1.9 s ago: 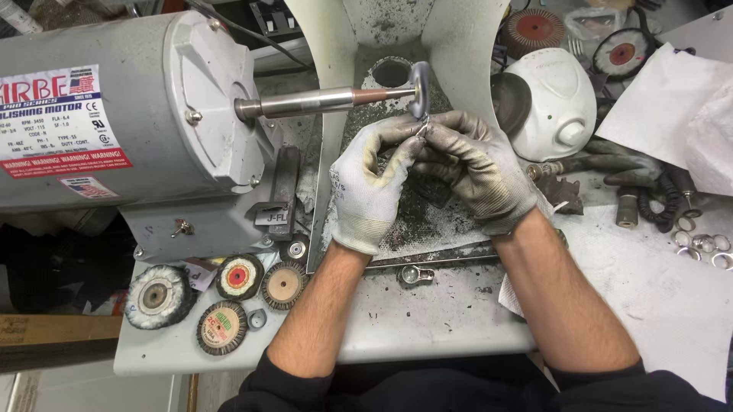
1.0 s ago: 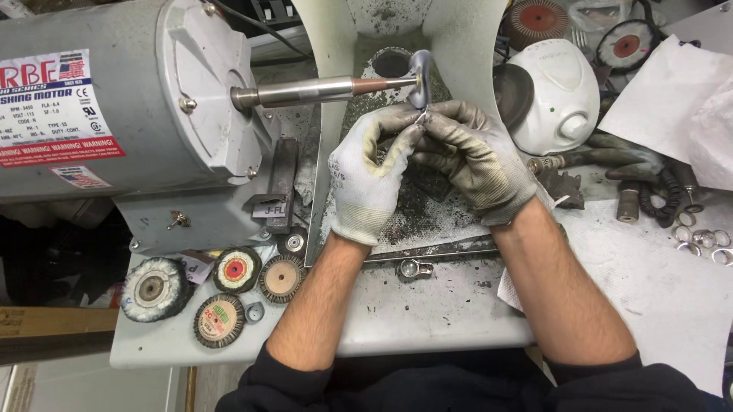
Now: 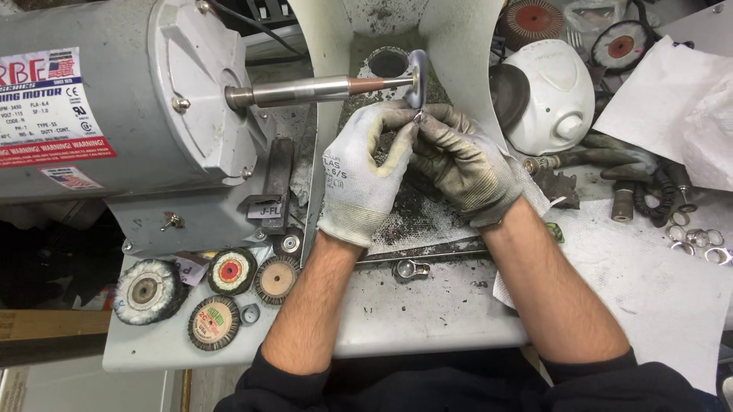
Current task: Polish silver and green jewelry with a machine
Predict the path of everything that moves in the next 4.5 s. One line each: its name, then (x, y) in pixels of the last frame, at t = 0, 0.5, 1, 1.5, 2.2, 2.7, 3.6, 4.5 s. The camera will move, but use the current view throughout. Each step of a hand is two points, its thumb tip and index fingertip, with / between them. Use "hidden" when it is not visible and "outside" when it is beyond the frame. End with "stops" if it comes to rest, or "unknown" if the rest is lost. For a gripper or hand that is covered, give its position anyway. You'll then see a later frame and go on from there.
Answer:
silver jewelry piece: (418, 117) (415, 120) (422, 133) (416, 127) (427, 104) (430, 100) (407, 108) (421, 102)
left hand: (414, 122)/(412, 115) (412, 148)/(411, 138) (423, 168)/(422, 148) (411, 138)/(405, 123) (415, 110)/(411, 104) (416, 108)/(416, 104) (399, 117)/(397, 112) (399, 111)/(400, 109)
right hand: (418, 120)/(417, 114) (418, 141)/(415, 131) (430, 150)/(427, 142) (422, 132)/(427, 117) (434, 106)/(438, 91) (438, 104)/(442, 93) (422, 110)/(427, 95) (427, 105)/(433, 90)

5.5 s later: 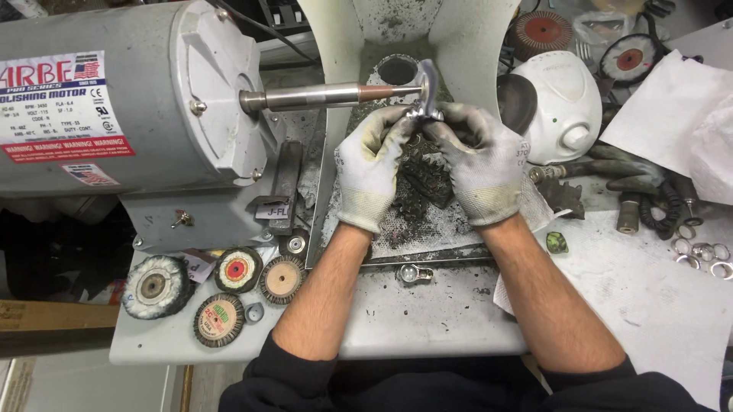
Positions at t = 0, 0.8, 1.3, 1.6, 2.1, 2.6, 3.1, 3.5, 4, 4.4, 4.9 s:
left hand: (402, 117)/(410, 106) (404, 121)/(409, 113) (411, 122)/(410, 114) (410, 122)/(410, 113) (404, 123)/(407, 114) (409, 126)/(407, 118) (405, 124)/(401, 115) (388, 129)/(392, 117) (408, 136)/(404, 118) (419, 120)/(415, 107) (417, 119)/(413, 108)
right hand: (432, 117)/(441, 100) (439, 115)/(440, 99) (439, 110)/(445, 95) (433, 113)/(439, 99) (433, 111)/(441, 97) (441, 111)/(459, 95) (438, 110)/(460, 111) (425, 121)/(436, 102) (440, 122)/(445, 107) (434, 115)/(440, 104) (431, 112)/(439, 102)

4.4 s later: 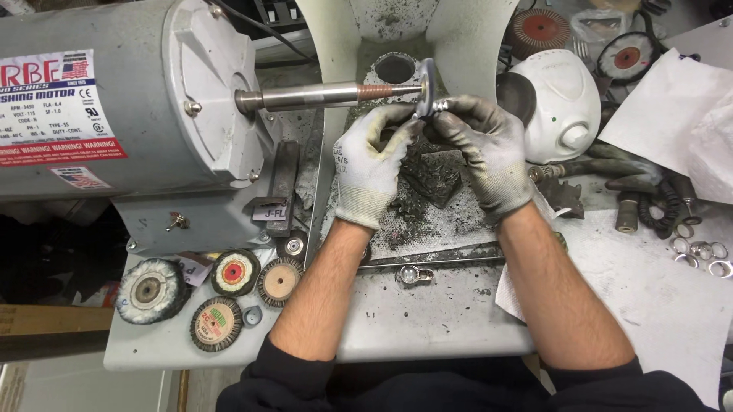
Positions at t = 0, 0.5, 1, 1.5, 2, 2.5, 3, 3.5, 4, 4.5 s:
silver jewelry piece: (433, 108) (429, 108) (437, 109) (418, 117) (423, 122) (430, 114) (431, 113) (434, 115) (443, 113) (427, 120)
left hand: (417, 119)/(414, 106) (416, 119)/(412, 107) (422, 121)/(415, 110) (411, 125)/(401, 118) (406, 136)/(398, 120) (415, 129)/(408, 116) (414, 122)/(404, 118) (413, 123)/(402, 120) (421, 117)/(411, 116) (406, 122)/(396, 110)
right hand: (433, 114)/(439, 103) (430, 111)/(438, 101) (437, 113)/(445, 104) (432, 114)/(438, 103) (426, 130)/(449, 111) (435, 127)/(462, 114) (432, 130)/(463, 123) (431, 134)/(459, 132) (441, 131)/(466, 129) (428, 138)/(438, 125)

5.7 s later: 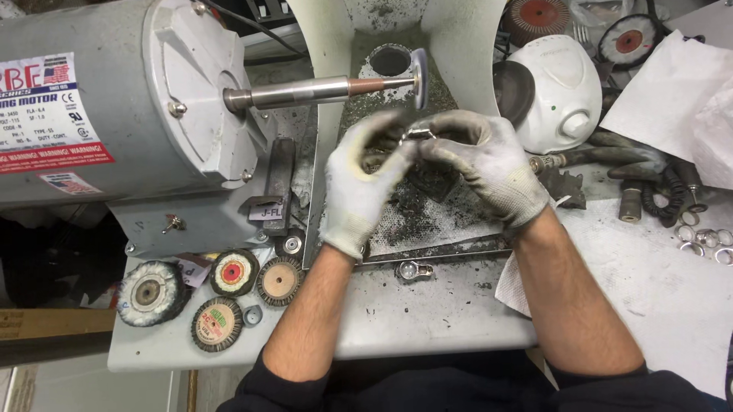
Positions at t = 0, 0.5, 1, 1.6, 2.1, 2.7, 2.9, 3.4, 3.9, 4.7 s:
silver jewelry piece: (418, 134) (430, 114) (412, 107) (403, 110) (409, 148) (607, 277) (587, 272) stops
left hand: (417, 143)/(401, 112) (430, 125)/(414, 110) (408, 116)/(397, 113) (402, 120)/(394, 120) (406, 170)/(386, 156) (612, 275)/(602, 265) (566, 282)/(575, 254) (187, 248)/(190, 264) (331, 81)/(324, 82) (326, 74)/(325, 87)
right hand: (413, 147)/(417, 127) (434, 125)/(439, 105) (414, 115)/(431, 105) (412, 113)/(432, 107) (415, 160)/(431, 138) outside (712, 330)/outside (567, 329)/(571, 303) (538, 358)/(545, 325) (523, 105)/(432, 149)

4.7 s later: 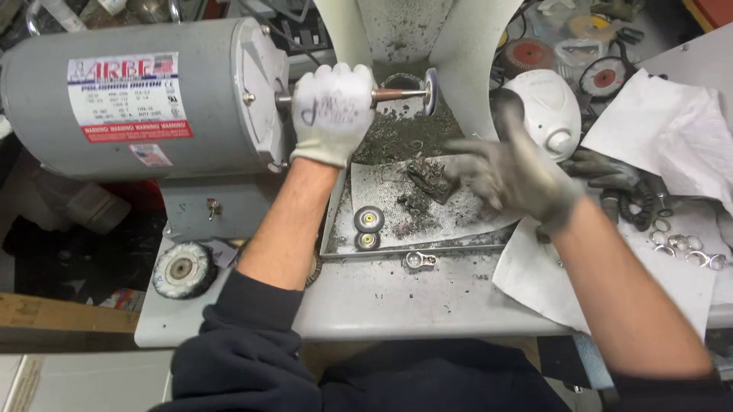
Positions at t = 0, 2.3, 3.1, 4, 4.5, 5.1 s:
blue-gray polishing wheel with yellow hub: (431, 92) (223, 283) stops
left hand: (362, 82)/(360, 93) (225, 308)/(223, 276) (245, 350)/(352, 289) (280, 253)/(360, 272) (406, 303)/(434, 272) (443, 344)/(453, 269)
right hand: (514, 104)/(443, 146) (510, 295)/(506, 221) (417, 357)/(442, 329) (440, 316)/(480, 296) (437, 284)/(457, 304) (410, 347)/(427, 359)

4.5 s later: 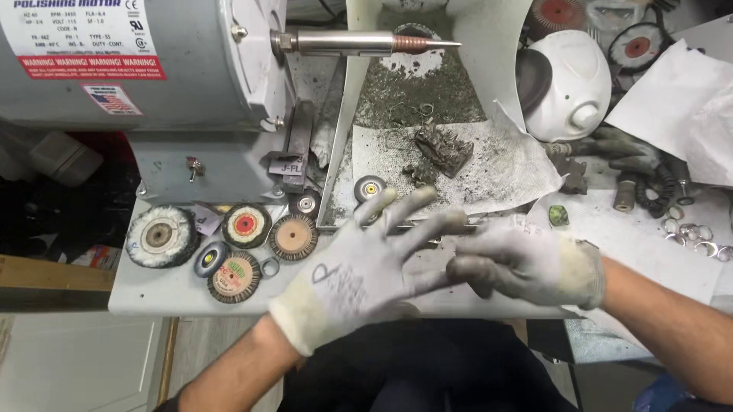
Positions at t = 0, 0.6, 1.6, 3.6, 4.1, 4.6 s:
left hand: (420, 289)/(457, 259) (471, 344)/(486, 260) (231, 314)/(259, 270) (316, 313)/(331, 296) unknown
right hand: (461, 272)/(476, 292) (426, 339)/(439, 347) outside (482, 360)/(394, 319) unknown

